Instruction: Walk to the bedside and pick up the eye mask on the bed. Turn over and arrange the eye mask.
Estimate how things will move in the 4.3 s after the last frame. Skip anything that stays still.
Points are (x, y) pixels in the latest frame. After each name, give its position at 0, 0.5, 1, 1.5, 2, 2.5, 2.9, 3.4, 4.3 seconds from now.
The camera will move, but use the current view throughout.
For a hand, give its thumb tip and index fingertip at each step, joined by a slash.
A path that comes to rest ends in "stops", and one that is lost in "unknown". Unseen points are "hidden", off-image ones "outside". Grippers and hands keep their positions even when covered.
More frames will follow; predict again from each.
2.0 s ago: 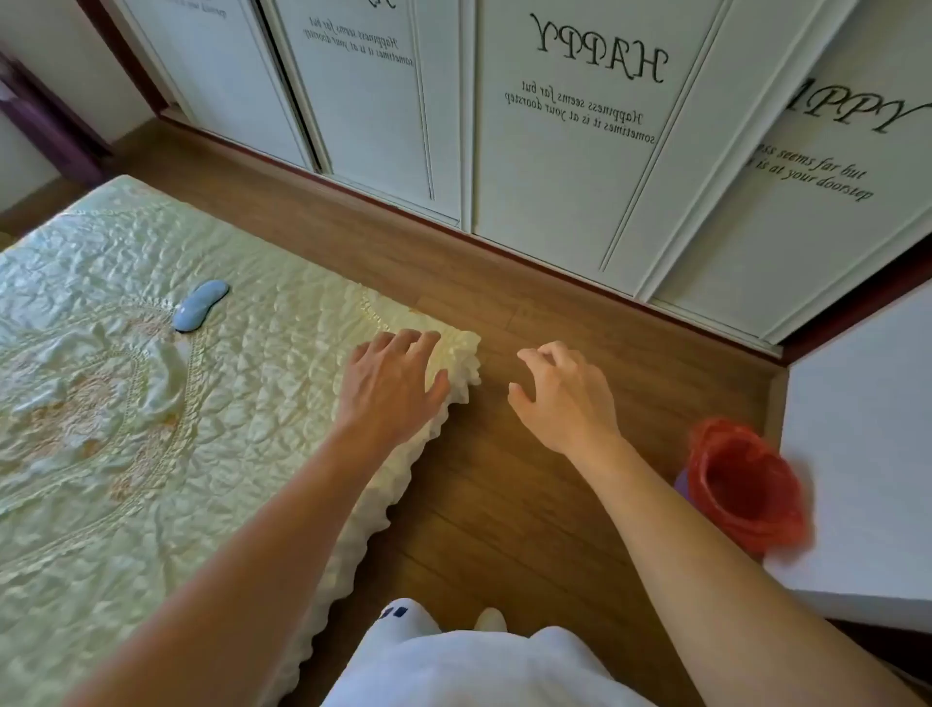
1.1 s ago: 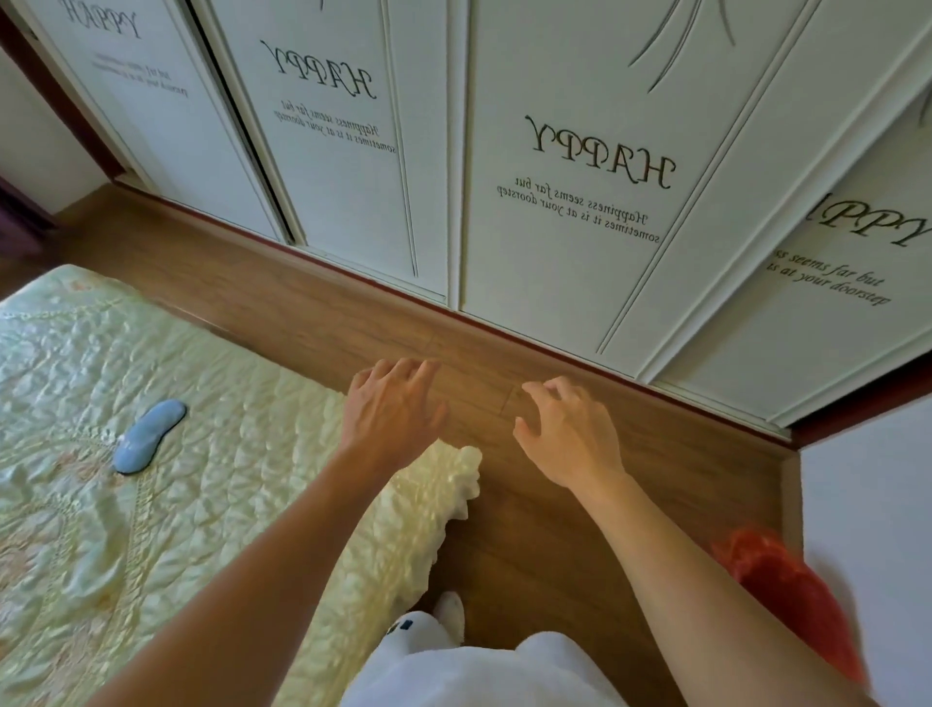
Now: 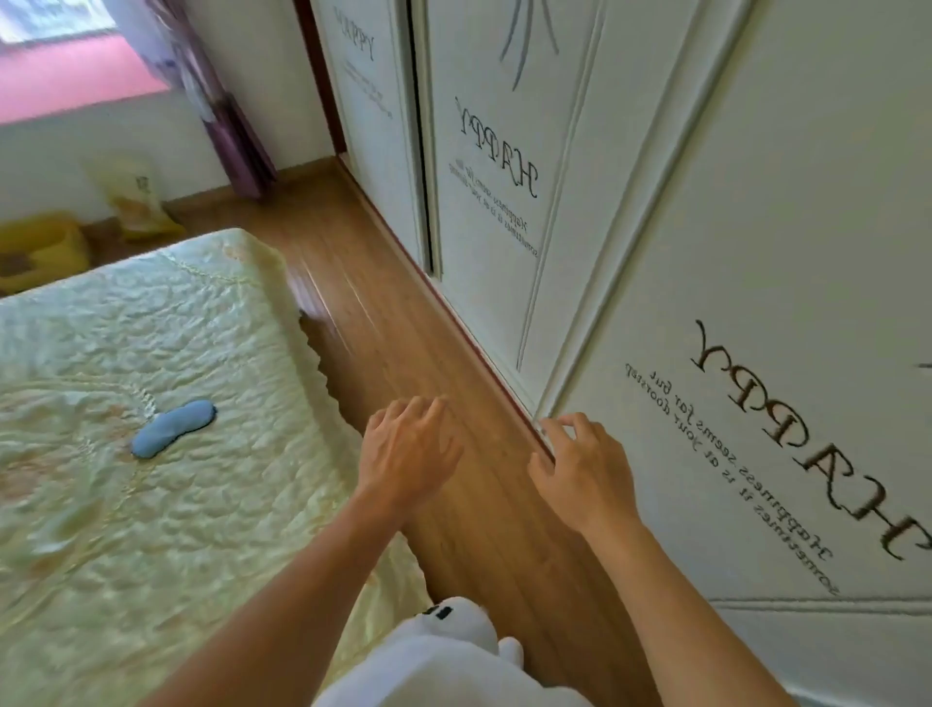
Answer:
blue eye mask with black lining: (173, 427) (173, 427) (173, 427) (173, 427) (173, 427) (173, 427) (168, 429) (124, 388) outside
left hand: (467, 438)/(450, 399) (359, 354)/(344, 337) (226, 259)/(210, 253) (125, 301)/(104, 311) (124, 364)/(113, 384) (170, 440)/(148, 428) (179, 434)/(170, 430) (121, 394)/(129, 389) outside
right hand: (537, 456)/(544, 429) (419, 354)/(421, 334) (272, 247)/(268, 234) (150, 277)/(134, 275) (144, 339)/(126, 350) (211, 394)/(184, 408) (199, 410)/(189, 418) (107, 380)/(105, 386) outside

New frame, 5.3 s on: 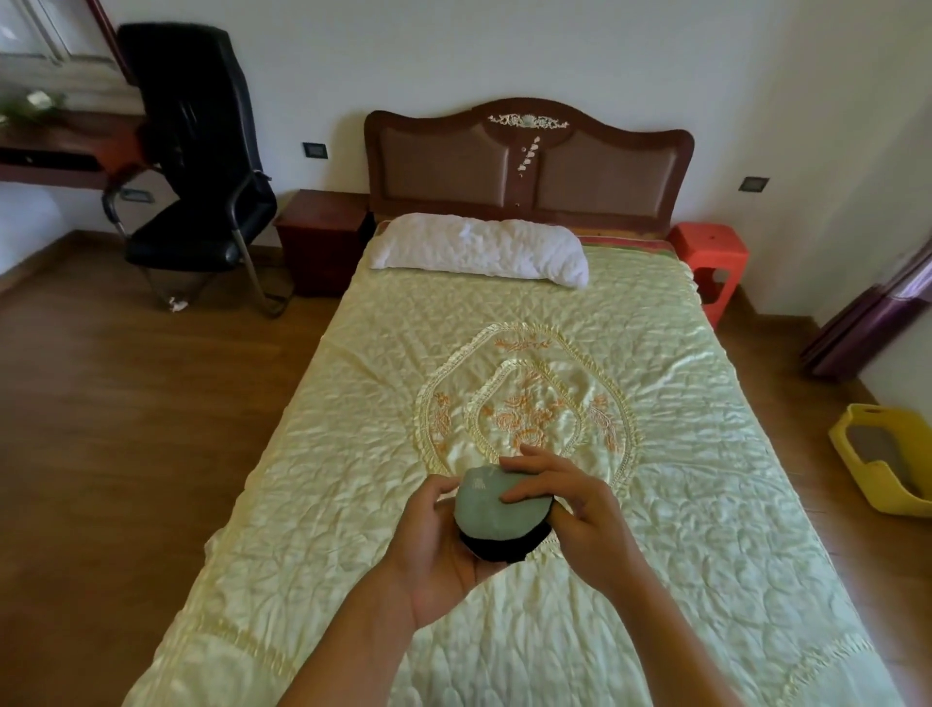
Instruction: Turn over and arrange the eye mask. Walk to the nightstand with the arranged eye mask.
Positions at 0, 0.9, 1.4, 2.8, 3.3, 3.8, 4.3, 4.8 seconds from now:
blue eye mask with black lining: (502, 512) (450, 507) (379, 526) outside hidden outside outside outside
left hand: (474, 480)/(519, 495) (464, 511)/(465, 498) (398, 523)/(398, 511) outside outside outside outside outside
right hand: (544, 517)/(501, 497) (487, 517)/(476, 511) (423, 515)/(407, 519) outside outside outside outside outside

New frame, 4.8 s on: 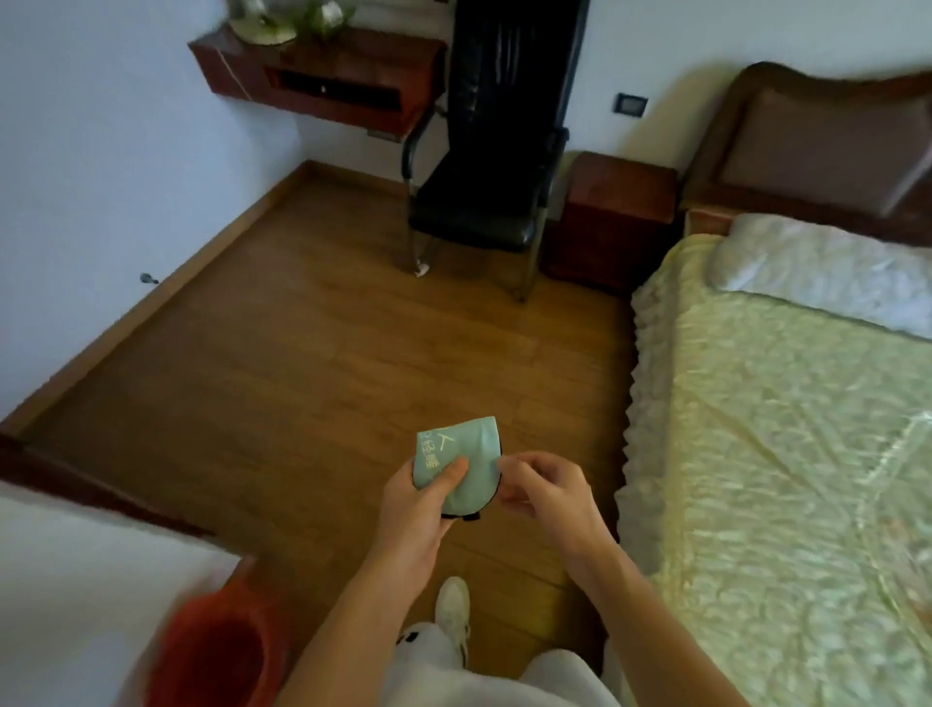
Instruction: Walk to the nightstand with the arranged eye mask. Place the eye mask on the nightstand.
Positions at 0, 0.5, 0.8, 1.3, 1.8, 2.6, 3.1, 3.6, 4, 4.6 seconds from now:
blue eye mask with black lining: (459, 465) (519, 322) (573, 255) (652, 163) (648, 106) (658, 58) (671, 53) (657, 88) (635, 148) (626, 175)
left hand: (465, 468)/(457, 452) (524, 323)/(520, 318) (578, 256)/(572, 256) (657, 161)/(651, 157) (651, 107)/(646, 103) (659, 60)/(653, 64) (673, 51)/(667, 57) (660, 86)/(655, 92) (637, 148)/(631, 152) (624, 177)/(619, 179)
right hand: (496, 461)/(492, 468) (549, 323)/(543, 337) (603, 252)/(590, 269) (672, 169)/(662, 180) (673, 104)/(664, 115) (680, 46)/(669, 66) (683, 52)/(680, 58) (669, 91)/(667, 95) (655, 153)/(655, 154) (642, 198)/(643, 199)

